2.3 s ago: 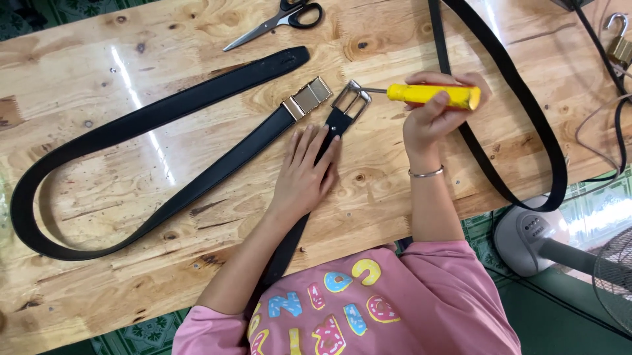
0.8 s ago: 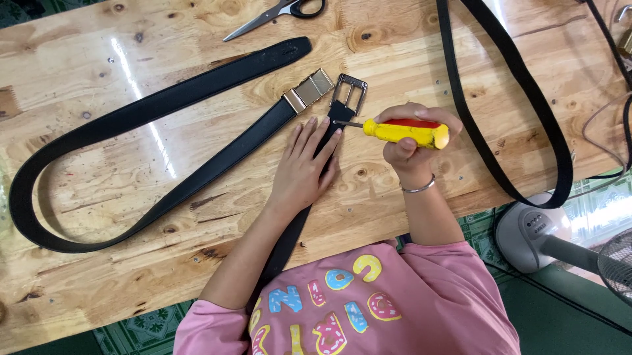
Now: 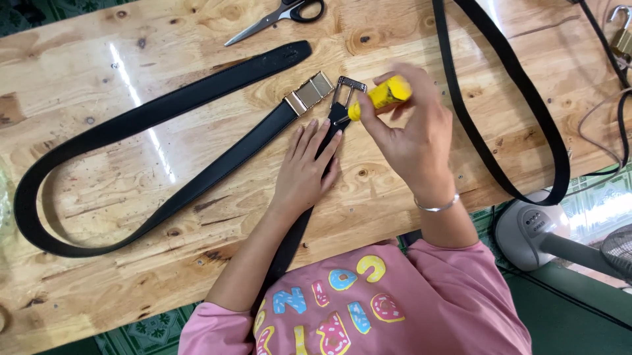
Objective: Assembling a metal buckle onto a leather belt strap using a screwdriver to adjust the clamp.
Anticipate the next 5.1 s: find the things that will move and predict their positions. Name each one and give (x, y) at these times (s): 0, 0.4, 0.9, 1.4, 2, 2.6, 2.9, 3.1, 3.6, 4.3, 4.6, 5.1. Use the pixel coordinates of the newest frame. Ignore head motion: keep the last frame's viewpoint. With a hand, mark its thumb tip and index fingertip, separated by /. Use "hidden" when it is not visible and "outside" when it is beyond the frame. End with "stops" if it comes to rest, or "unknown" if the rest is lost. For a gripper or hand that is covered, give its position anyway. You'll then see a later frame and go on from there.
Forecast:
yellow and red screwdriver: (373, 102) (365, 112) (366, 98) (367, 94) (367, 104) (370, 102) (364, 106) (361, 105) (364, 103) stops
left hand: (336, 159)/(342, 132) (335, 160)/(341, 133) (336, 159)/(342, 133) (336, 160)/(342, 134) (337, 160)/(342, 134) outside outside outside outside outside outside outside
right hand: (361, 97)/(386, 70) (358, 114)/(353, 96) (360, 94)/(356, 75) (352, 88)/(360, 75) (370, 118)/(366, 76) (361, 110)/(372, 93) (356, 113)/(367, 97) (354, 114)/(366, 98) (361, 105)/(369, 89) (370, 116)/(373, 84) (371, 117)/(375, 85) (371, 114)/(373, 64)

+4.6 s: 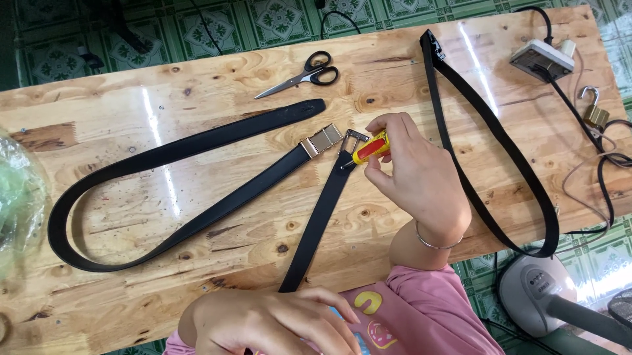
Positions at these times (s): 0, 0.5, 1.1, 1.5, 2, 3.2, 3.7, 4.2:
left hand: outside outside outside outside (291, 353)/(323, 349) outside (345, 269)/(370, 276) (336, 203)/(336, 195)
right hand: (373, 160)/(376, 136) (373, 158)/(376, 120) (377, 158)/(369, 121) (367, 156)/(372, 135) (363, 155)/(380, 138) (355, 153)/(374, 146) (372, 161)/(370, 140) (364, 145)/(381, 138)

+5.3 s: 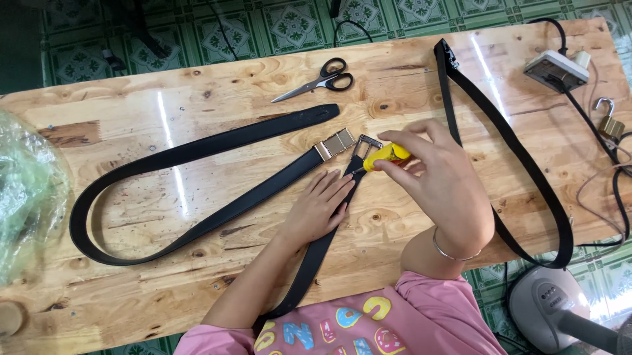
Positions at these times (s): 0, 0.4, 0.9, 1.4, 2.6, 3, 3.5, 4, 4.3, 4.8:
right hand: (379, 163)/(382, 139) (379, 160)/(375, 143) (389, 165)/(373, 143) (378, 158)/(383, 149) (379, 170)/(374, 150) (383, 163)/(373, 150) (383, 169)/(370, 147) (377, 162)/(372, 142) (373, 165)/(365, 151) (388, 157)/(372, 137)

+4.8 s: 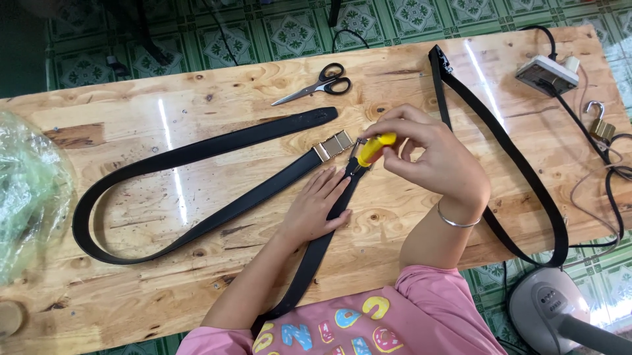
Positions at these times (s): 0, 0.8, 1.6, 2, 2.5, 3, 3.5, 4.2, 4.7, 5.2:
yellow and red screwdriver: (372, 150) (375, 150) (385, 158) (388, 157) (388, 156) (388, 153) (384, 157) (385, 156) (383, 155) (382, 151)
right hand: (383, 153)/(367, 134) (383, 152)/(371, 125) (378, 155)/(386, 152) (380, 143)/(399, 146) (386, 155)/(391, 146) (383, 156)/(385, 136) (386, 162)/(385, 135) (368, 144)/(387, 148) (377, 156)/(386, 139) (367, 149)/(381, 128)

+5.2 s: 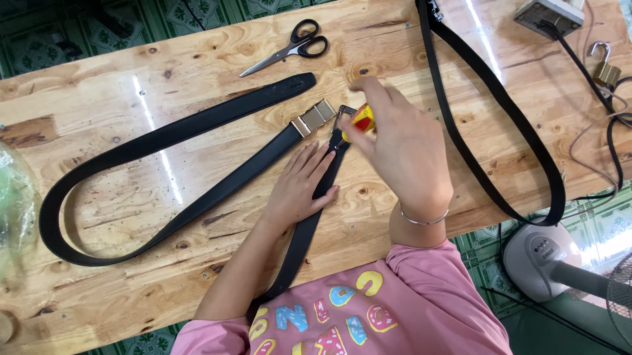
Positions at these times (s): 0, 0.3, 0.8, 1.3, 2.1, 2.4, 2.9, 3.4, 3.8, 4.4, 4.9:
right hand: (342, 121)/(357, 95) (355, 135)/(360, 103) (345, 122)/(380, 120) (343, 120)/(381, 119) (336, 125)/(380, 114) (335, 125)/(380, 114) (330, 128)/(377, 111) (329, 125)/(366, 114) (344, 125)/(359, 111) (334, 129)/(348, 124) (351, 127)/(360, 131)

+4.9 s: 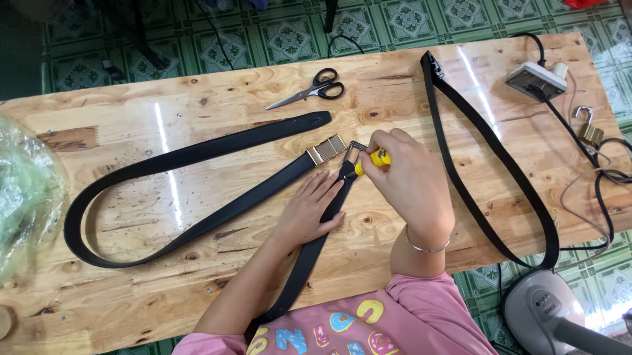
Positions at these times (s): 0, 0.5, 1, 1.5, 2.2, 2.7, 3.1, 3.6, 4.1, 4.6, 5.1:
yellow and red screwdriver: (371, 162) (372, 174) (367, 176) (365, 163) (365, 162) (369, 170) (378, 156) (372, 161) (375, 160) (371, 153) (367, 158)
right hand: (364, 157)/(371, 161) (364, 169)/(372, 173) (357, 182)/(361, 179) (353, 145)/(368, 155) (344, 151)/(364, 157) (366, 181)/(371, 165) (366, 149)/(383, 142) (364, 163)/(374, 144) (373, 166)/(387, 139) (357, 153)/(378, 141) (360, 165)/(371, 145)

